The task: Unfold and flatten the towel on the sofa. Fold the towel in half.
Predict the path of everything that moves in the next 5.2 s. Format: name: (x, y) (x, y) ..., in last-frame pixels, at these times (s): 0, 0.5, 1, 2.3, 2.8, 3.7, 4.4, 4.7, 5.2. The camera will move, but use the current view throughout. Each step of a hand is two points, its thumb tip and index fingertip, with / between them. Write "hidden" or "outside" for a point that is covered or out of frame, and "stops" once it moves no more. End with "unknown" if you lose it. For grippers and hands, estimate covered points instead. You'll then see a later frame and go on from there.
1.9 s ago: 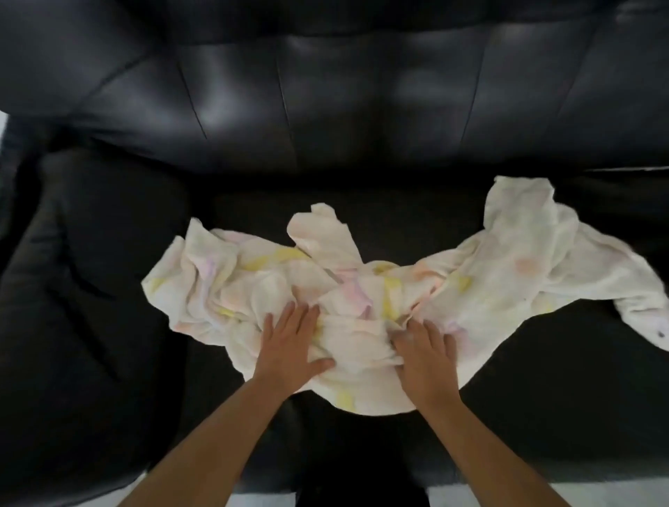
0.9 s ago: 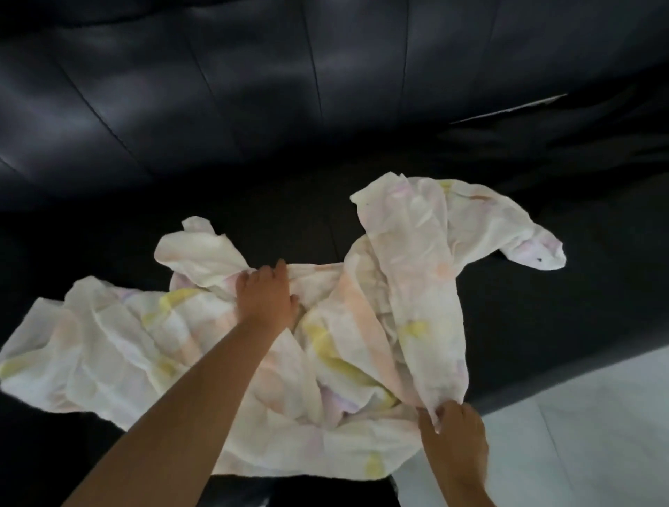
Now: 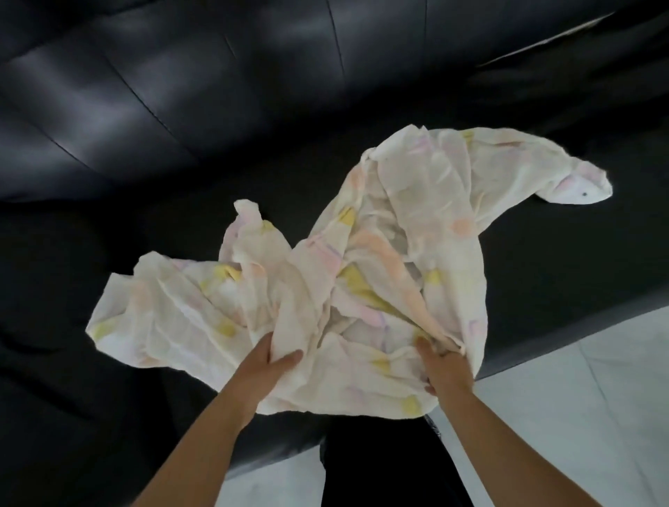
white towel with pastel stripes: (350, 298) (324, 259) hidden hidden (317, 348) (359, 284) (298, 333) (299, 323) (326, 274)
left hand: (303, 347)/(293, 330) (163, 192)/(153, 163) unknown
right hand: (418, 339)/(423, 360) (534, 207)/(524, 176) unknown

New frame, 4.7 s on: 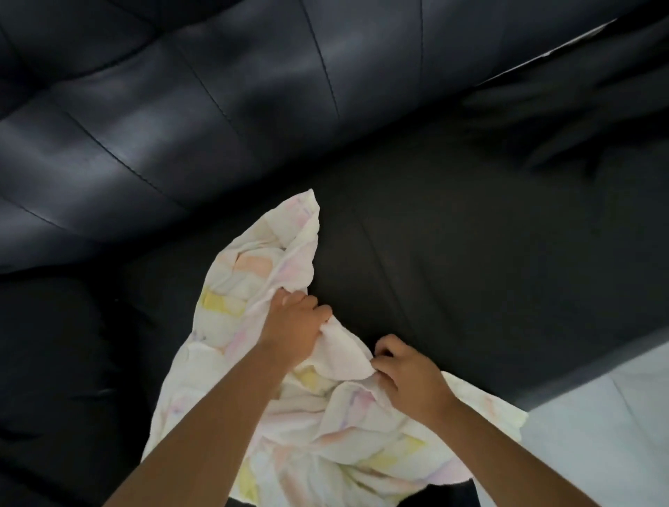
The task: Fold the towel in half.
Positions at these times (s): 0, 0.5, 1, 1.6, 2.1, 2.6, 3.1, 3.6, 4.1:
white towel with pastel stripes: (308, 392) (342, 398) (343, 378) (361, 363) (332, 374) (351, 381) (322, 359) (325, 322) (315, 324)
left hand: (319, 319)/(329, 302) (281, 262)/(257, 273) (347, 320)/(336, 274) (417, 278)/(419, 270) (370, 295)/(364, 274) (286, 329)/(257, 276) (234, 304)/(224, 321) (232, 312)/(198, 300) (229, 366)/(240, 375)
right hand: (375, 377)/(374, 390) (455, 282)/(446, 288) (503, 355)/(489, 351) (439, 287)/(435, 285) (482, 287)/(473, 289) (462, 284)/(458, 286) (387, 245)/(389, 261) (427, 302)/(450, 277) (396, 300)/(407, 302)

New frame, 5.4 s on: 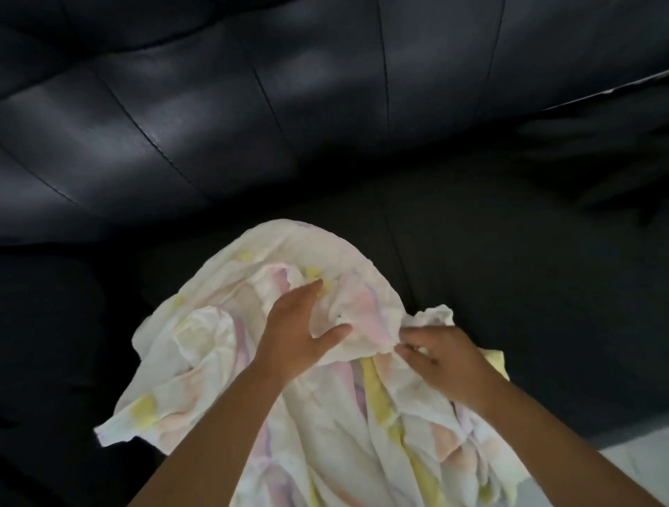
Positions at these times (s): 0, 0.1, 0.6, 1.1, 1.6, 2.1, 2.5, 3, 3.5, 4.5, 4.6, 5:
white towel with pastel stripes: (319, 382) (319, 388) (325, 375) (259, 419) (262, 447) (310, 423) (344, 436) (347, 402) (312, 404) (312, 369) (337, 382) (332, 370)
left hand: (349, 311)/(320, 274) (352, 312)/(328, 274) (362, 470)/(340, 361) (157, 410)/(161, 369) (197, 490)/(209, 477) (317, 443)/(326, 411) (364, 379)/(372, 384) (337, 347)/(341, 343) (300, 337)/(307, 343) (184, 396)/(171, 424) (212, 401)/(210, 412) (238, 349)/(253, 355)
right hand: (389, 350)/(399, 368) (389, 422)/(370, 427) (426, 280)/(434, 276) (314, 360)/(301, 351) (298, 393)/(300, 334) (489, 307)/(480, 342) (517, 291)/(507, 310) (508, 365)/(515, 370) (374, 343)/(373, 337) (386, 356)/(379, 334) (423, 384)/(421, 379) (369, 254)/(395, 221)

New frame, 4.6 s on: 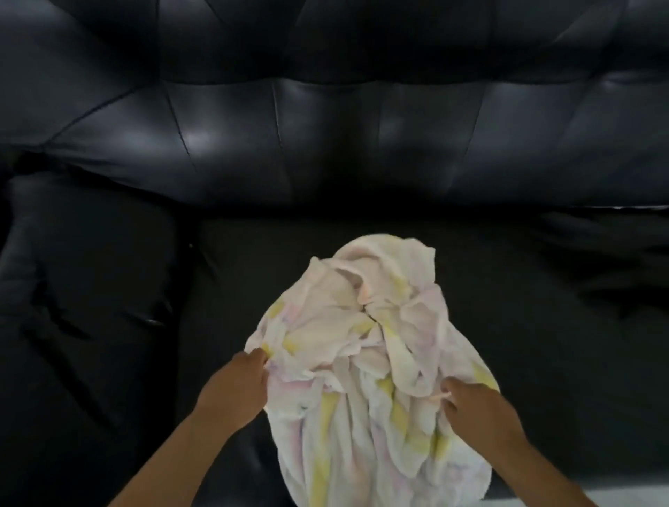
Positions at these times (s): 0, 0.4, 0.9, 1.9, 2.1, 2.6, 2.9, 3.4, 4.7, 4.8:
white towel with pastel stripes: (371, 371) (376, 358) (389, 346) (397, 372) (396, 379) outside hidden hidden outside outside
left hand: (266, 358)/(264, 367) (312, 320)/(333, 327) (396, 286)/(408, 293) (420, 309)/(435, 320) (388, 288)/(398, 279) unknown
right hand: (439, 391)/(434, 389) (420, 278)/(443, 259) (456, 274)/(461, 290) (433, 317)/(418, 307) (445, 331)/(453, 313) outside unknown

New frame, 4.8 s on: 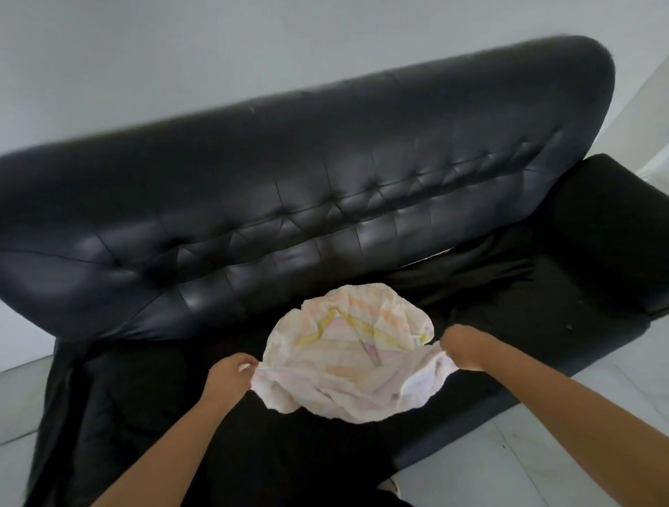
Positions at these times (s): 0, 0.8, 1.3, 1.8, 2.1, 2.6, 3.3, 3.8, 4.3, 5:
white towel with pastel stripes: (350, 355) (324, 344) (273, 335) (280, 375) (262, 372) (291, 376) (362, 237) (390, 324) (354, 415) (367, 413)
left hand: (249, 364)/(256, 362) (283, 374)/(291, 364) (254, 286)/(247, 268) (235, 313)/(237, 319) (155, 288)/(159, 296) (148, 344)/(158, 350) (209, 117)/(214, 94) (274, 301)/(282, 306) (272, 385)/(282, 389) (331, 386)/(309, 364)
right hand: (450, 352)/(450, 356) (358, 343)/(354, 352) (269, 257)/(284, 278) (319, 385)/(313, 369) (350, 428)/(342, 404) (406, 372)/(409, 347) (506, 91)/(514, 99) (507, 348)/(523, 341) (441, 457)/(441, 458) (411, 436)/(429, 445)

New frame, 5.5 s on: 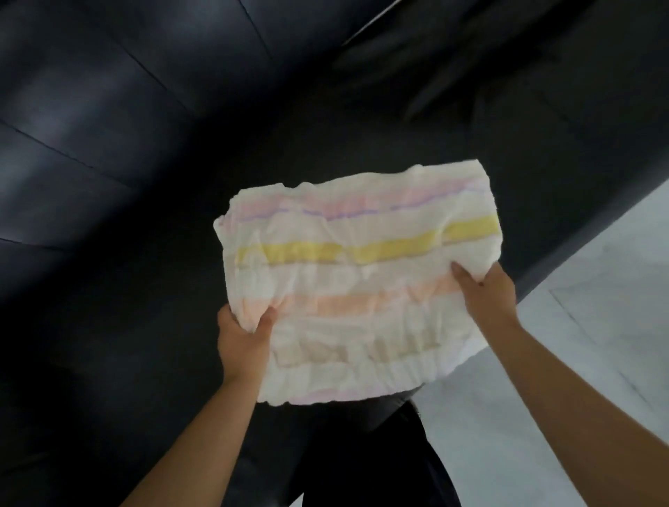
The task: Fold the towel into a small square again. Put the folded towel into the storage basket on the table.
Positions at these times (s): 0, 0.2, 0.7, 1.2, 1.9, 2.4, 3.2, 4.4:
white towel with pastel stripes: (358, 287) (367, 258) (411, 248) (426, 247) (380, 286) (399, 342) hidden hidden
left hand: (275, 307)/(242, 299) (310, 317)/(250, 295) (468, 142)/(504, 121) (391, 154)/(398, 156) (333, 221)/(288, 164) (354, 333)/(336, 307) unknown
right hand: (455, 260)/(470, 257) (460, 208)/(510, 181) (509, 227)/(517, 216) (519, 276)/(525, 242) (404, 340)/(446, 341) (457, 370)/(462, 366) unknown

